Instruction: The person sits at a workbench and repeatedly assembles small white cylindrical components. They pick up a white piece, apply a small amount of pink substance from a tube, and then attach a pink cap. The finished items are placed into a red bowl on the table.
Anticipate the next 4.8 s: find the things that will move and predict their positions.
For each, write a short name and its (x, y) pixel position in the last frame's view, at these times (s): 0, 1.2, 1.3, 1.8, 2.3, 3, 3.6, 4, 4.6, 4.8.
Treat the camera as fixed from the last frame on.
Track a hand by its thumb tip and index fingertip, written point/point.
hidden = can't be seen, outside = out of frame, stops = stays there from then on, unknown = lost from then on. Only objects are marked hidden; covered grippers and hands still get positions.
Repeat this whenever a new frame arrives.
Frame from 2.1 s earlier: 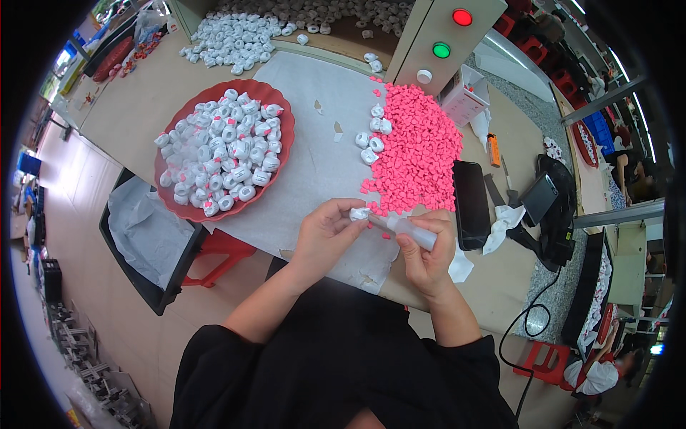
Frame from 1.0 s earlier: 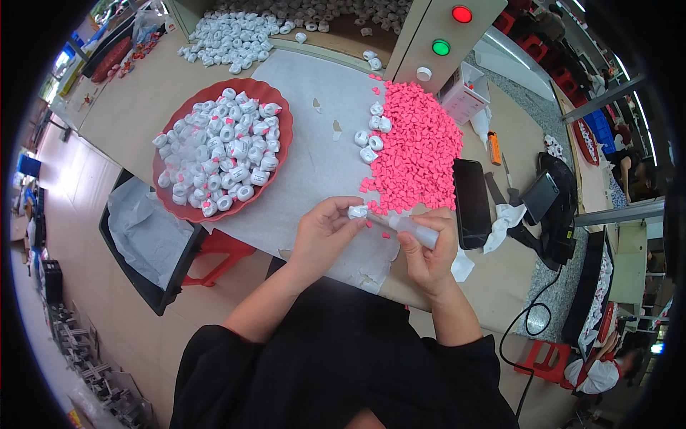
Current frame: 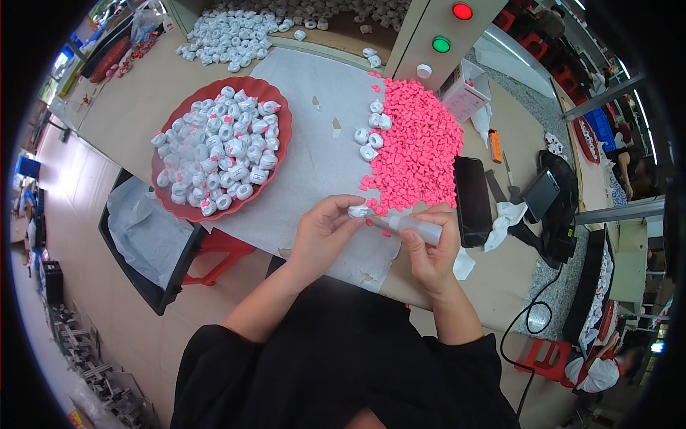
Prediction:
translucent glue bottle: (417, 227) (415, 242) (409, 243) (413, 227) (407, 225) (400, 231) (396, 236) (408, 217) (398, 242) (394, 244)
small white plastic piece: (358, 211) (343, 201) (344, 202) (361, 212) (365, 219) (360, 214) (360, 218) (366, 216) (360, 219) (359, 222)
small pink cap: (386, 234) (387, 234) (386, 234) (377, 218) (370, 224) (365, 217) (365, 222) (372, 209) (366, 224) (365, 226)
left hand: (360, 221)/(364, 202) (347, 210)/(347, 190) (348, 211)/(349, 192) (361, 221)/(368, 202) (361, 226)/(373, 211) (359, 221)/(370, 205) (358, 223)/(369, 208) (360, 214)/(370, 205) (360, 224)/(370, 211) (359, 226)/(369, 212)
right hand: (402, 232)/(418, 218) (402, 239)/(402, 233) (398, 238)/(398, 232) (382, 222)/(381, 212) (376, 224)/(378, 216) (372, 225)/(372, 214) (372, 229)/(372, 221) (381, 213)/(375, 212) (375, 231)/(372, 222) (372, 232)/(370, 221)

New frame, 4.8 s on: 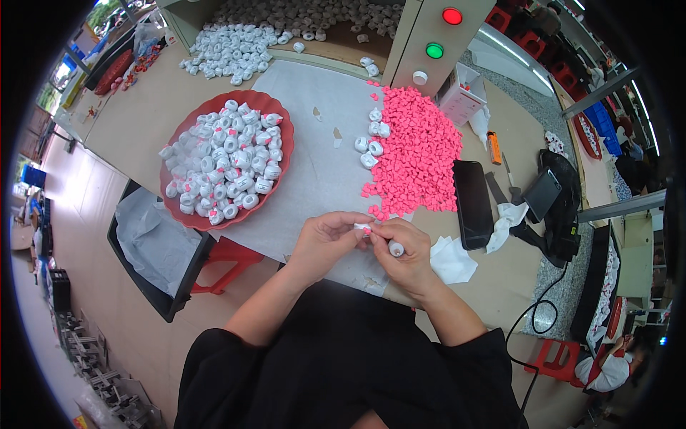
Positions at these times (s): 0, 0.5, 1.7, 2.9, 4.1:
translucent glue bottle: (396, 248) (416, 231) (418, 212) (422, 231) (417, 234)
small white plastic piece: hidden hidden (362, 203) (362, 220) (364, 222)
cluster of white plastic pieces: (372, 137) (372, 137) (367, 183) stops
left hand: (361, 231)/(370, 218) (299, 153)/(303, 136) (358, 211)/(360, 194) (368, 230)/(364, 212) (367, 232)/(364, 214)
right hand: (374, 237)/(372, 226) (388, 226)/(385, 215) (418, 207)/(413, 193) (414, 234)/(424, 222) (401, 240)/(419, 224)

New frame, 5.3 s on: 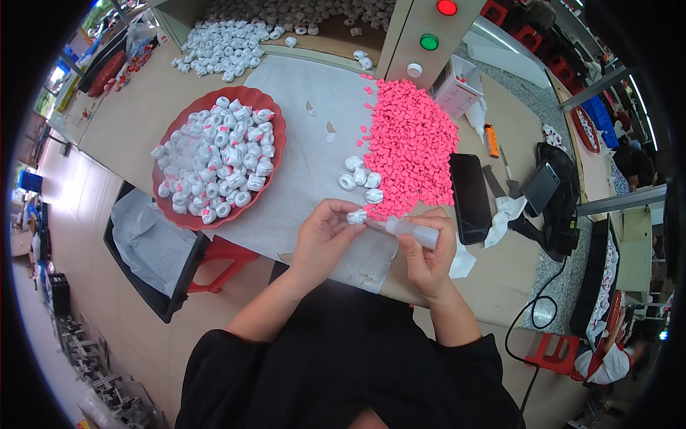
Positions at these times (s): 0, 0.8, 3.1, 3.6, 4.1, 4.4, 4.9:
translucent glue bottle: (414, 231) (431, 212) (406, 230) (400, 235) (394, 244) (405, 223) (405, 224)
small pink cap: hidden hidden (372, 229) (367, 223) (367, 226) (369, 215) (369, 218)
left hand: (361, 227)/(358, 208) (361, 229)/(357, 212) (364, 229)/(371, 217) (362, 227)/(368, 213) (360, 229)/(369, 215) (362, 218)/(370, 210) (365, 222)/(373, 208)
right hand: (397, 237)/(416, 220) (420, 220)/(432, 193) (376, 231)/(377, 226) (372, 229)/(372, 222) (373, 234)/(374, 227) (376, 220)/(375, 219) (377, 222)/(374, 220)

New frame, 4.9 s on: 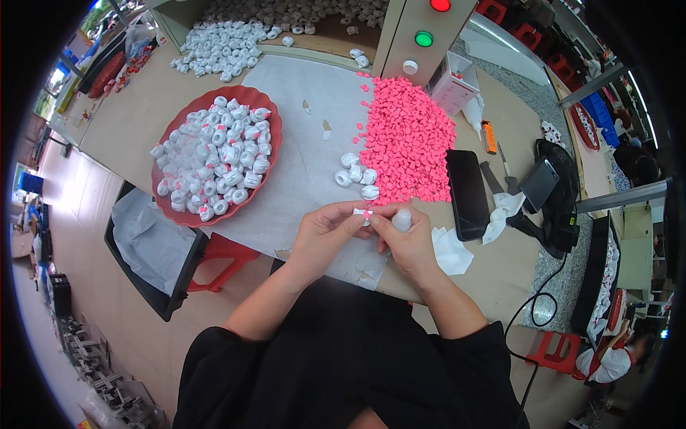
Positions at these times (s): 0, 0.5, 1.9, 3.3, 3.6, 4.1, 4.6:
translucent glue bottle: (402, 220) (396, 234) (393, 242) (392, 239) (391, 239) (408, 224) (406, 226)
right hand: (373, 218)/(371, 216) (371, 227)/(372, 215) (375, 239)/(373, 216) (375, 236)/(374, 216) (373, 234)/(372, 217) (377, 220)/(373, 214) (376, 223)/(372, 219)

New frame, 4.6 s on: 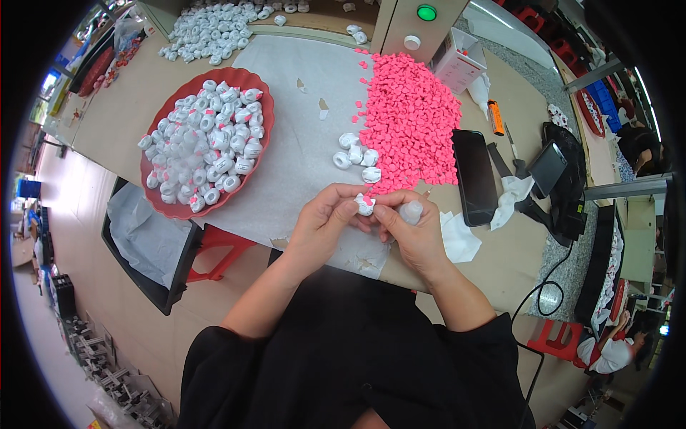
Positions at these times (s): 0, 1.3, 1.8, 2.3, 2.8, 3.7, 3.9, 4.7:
small pink cap: (369, 199) (372, 211) (370, 204) (372, 210) (371, 218) (366, 219) (364, 219) hidden
left hand: (355, 202)/(367, 192) (361, 219)/(363, 196) (360, 211)/(363, 193) (365, 223)/(367, 187) (365, 226)/(369, 193) (362, 225)/(366, 201) (363, 225)/(365, 201) (356, 223)/(366, 192)
right hand: (378, 208)/(374, 204) (379, 208)/(374, 201) (378, 210)/(372, 203) (380, 211)/(374, 209) (376, 214)/(372, 214) (370, 218)/(370, 220) (370, 218)/(369, 220) (368, 215)/(365, 216)

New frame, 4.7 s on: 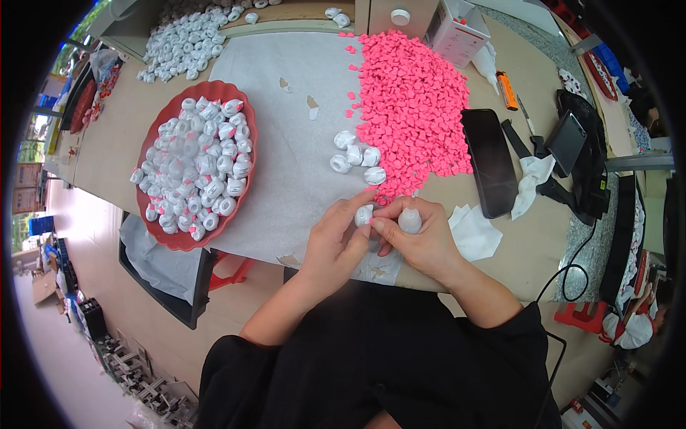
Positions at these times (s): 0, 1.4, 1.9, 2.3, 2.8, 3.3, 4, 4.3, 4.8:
translucent glue bottle: (409, 219) (414, 219) (413, 220) (419, 205) (416, 203) (412, 210) (415, 209) (419, 192) (430, 184)
small white plastic piece: (340, 163) (340, 163) (340, 163) (340, 163) (340, 163) (340, 163) (340, 163) (340, 163) (326, 179)
left hand: (365, 229)/(372, 194) (368, 229)/(374, 195) (367, 230)/(374, 196) (373, 222)/(372, 189) (373, 225)/(369, 192) (364, 221)/(358, 201) (354, 216)/(349, 195) (252, 191)/(239, 169) (340, 187)/(333, 167)
right hand: (376, 221)/(373, 221) (378, 222)/(377, 220) (379, 221)/(377, 219) (383, 212)/(380, 212) (382, 213)/(379, 211) (376, 219)/(374, 206) (378, 219)/(380, 201) (424, 187)/(410, 176) (432, 187)/(430, 164)

